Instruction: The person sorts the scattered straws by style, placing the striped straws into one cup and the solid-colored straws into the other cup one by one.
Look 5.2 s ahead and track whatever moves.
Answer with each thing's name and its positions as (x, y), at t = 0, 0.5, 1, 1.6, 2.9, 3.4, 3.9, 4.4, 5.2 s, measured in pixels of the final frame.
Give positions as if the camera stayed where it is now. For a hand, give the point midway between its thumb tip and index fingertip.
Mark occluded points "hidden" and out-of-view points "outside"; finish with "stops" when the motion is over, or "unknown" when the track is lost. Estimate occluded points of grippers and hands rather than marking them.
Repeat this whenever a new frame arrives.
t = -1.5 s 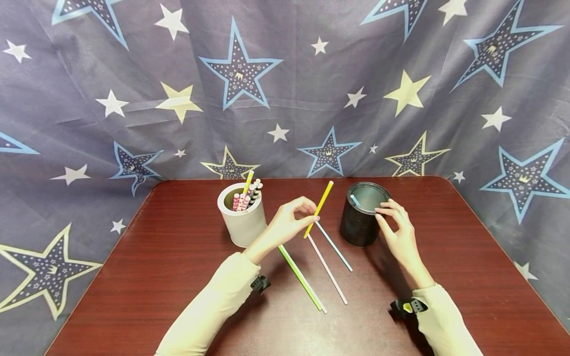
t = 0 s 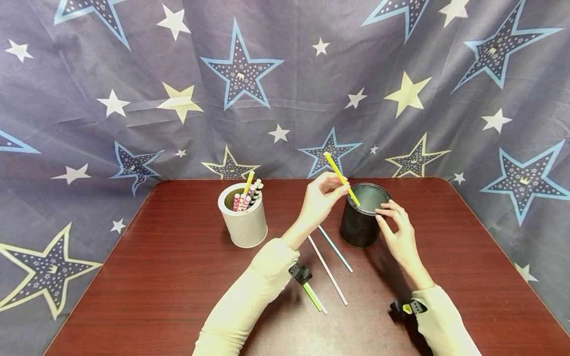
yellow straw: (343, 180) (344, 180) (344, 182) (355, 199) stops
green straw: (308, 290) (308, 290) (308, 290) (308, 290) (308, 290) (308, 290) (308, 290) (297, 270) (298, 271)
left hand: (341, 184) (341, 184) (342, 187) (340, 191) (307, 233) (297, 249) (290, 259) (288, 265) (287, 269)

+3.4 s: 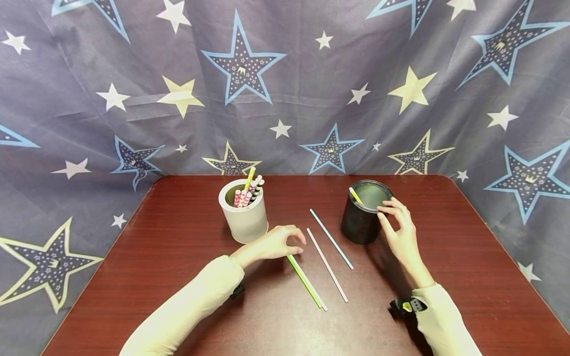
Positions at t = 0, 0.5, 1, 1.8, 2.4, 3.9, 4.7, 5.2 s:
green straw: (298, 273) (298, 273) (299, 272) (299, 272) (296, 274) (302, 266) (316, 245) (320, 223)
left hand: (298, 247) (291, 256) (288, 263) (288, 267) (287, 270) (292, 263) (304, 244) (313, 229)

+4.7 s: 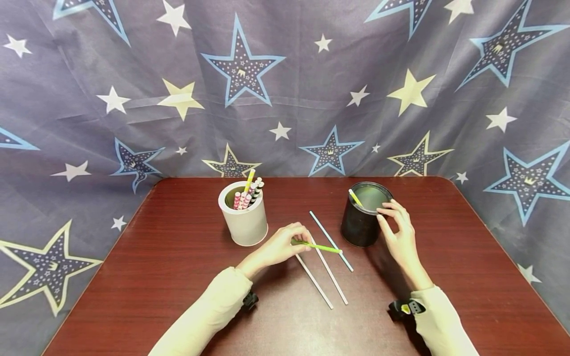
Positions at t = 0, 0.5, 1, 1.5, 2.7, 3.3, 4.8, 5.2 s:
green straw: (316, 246) (320, 225) (327, 206) (336, 189) (356, 186) (357, 200) stops
left hand: (304, 246) (313, 231) (323, 211) (333, 195) (352, 190) (339, 198) (305, 240) (301, 248)

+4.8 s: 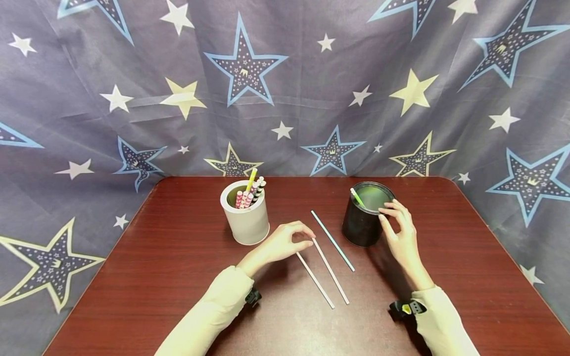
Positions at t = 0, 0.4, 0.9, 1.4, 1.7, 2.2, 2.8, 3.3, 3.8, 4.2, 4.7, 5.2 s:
pale pink straw: (311, 273) (311, 273) (311, 273) (311, 273) (310, 273) (310, 272) (309, 272) (313, 267) (320, 261) (322, 253) (324, 235) (329, 212)
left hand: (307, 240) (303, 248) (301, 258) (300, 262) (300, 264) (299, 267) (298, 267) (301, 262) (305, 257) (307, 250) (316, 238) (324, 219)

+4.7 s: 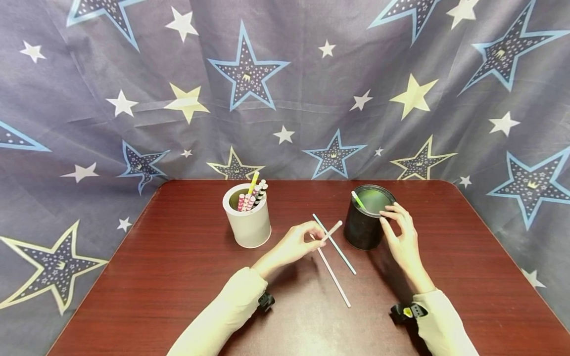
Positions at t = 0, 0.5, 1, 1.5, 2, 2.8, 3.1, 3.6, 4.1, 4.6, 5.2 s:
pale pink straw: (326, 237) (330, 215) (337, 197) (340, 186) (346, 184) (356, 189) (379, 207) stops
left hand: (318, 240) (325, 222) (334, 205) (339, 193) (343, 187) (354, 193) (353, 197) (341, 214) (331, 226) (325, 237) (323, 250)

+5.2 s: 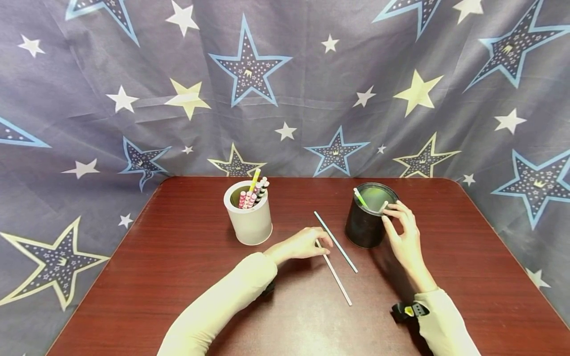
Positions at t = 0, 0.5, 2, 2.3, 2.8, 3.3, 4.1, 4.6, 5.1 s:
pale pink straw: (331, 267) (331, 267) (330, 264) (330, 264) (340, 260) (337, 235) (336, 202) (345, 191) (351, 183)
left hand: (324, 249) (322, 254) (320, 261) (320, 261) (323, 255) (324, 240) (332, 210) (343, 198) (350, 190)

